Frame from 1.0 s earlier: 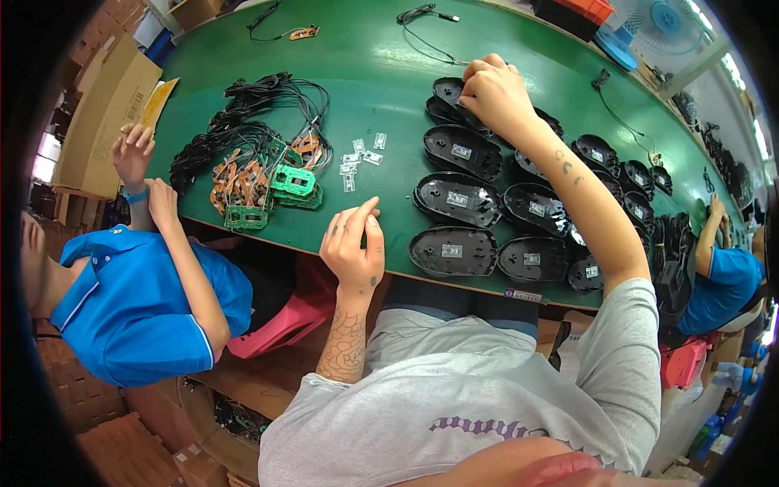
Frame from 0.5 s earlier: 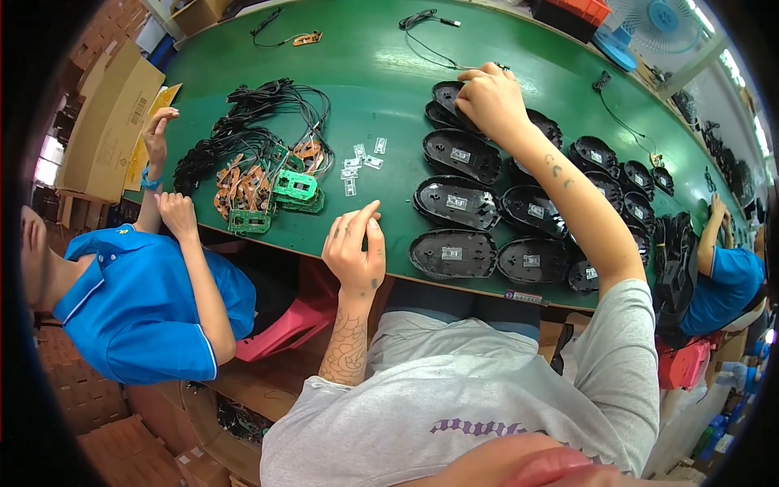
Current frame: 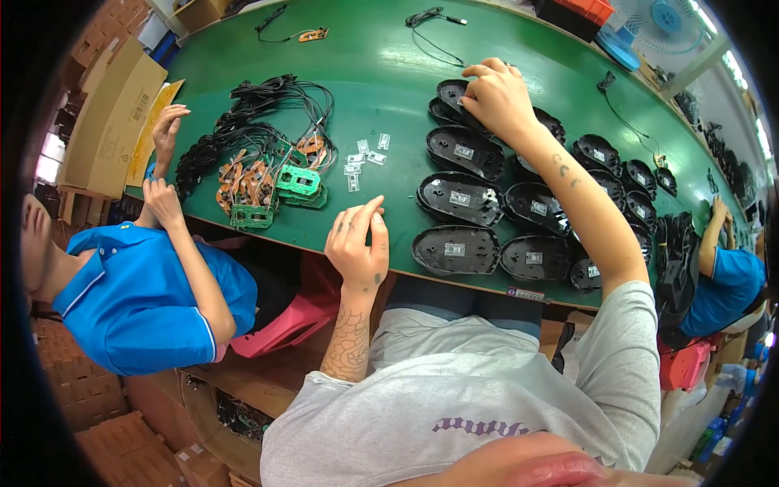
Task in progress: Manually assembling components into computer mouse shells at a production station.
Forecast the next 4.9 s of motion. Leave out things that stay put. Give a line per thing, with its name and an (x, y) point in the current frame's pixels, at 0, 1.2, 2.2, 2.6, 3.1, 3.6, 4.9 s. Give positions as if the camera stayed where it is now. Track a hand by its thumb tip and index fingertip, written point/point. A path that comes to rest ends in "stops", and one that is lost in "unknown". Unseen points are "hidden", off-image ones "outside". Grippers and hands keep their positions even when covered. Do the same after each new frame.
black mouse shell: (460, 99) (468, 105) (479, 76) (513, 93) (559, 113) stops
black mouse shell: (446, 114) (446, 114) (446, 114) (446, 114) (446, 114) (455, 109) (357, 57)
right hand: (469, 97)/(475, 99) (453, 322)/(451, 323) (453, 292)/(448, 289) (455, 290)/(450, 287) (457, 289)/(453, 289) (458, 285)/(454, 288) (460, 277)/(456, 284)

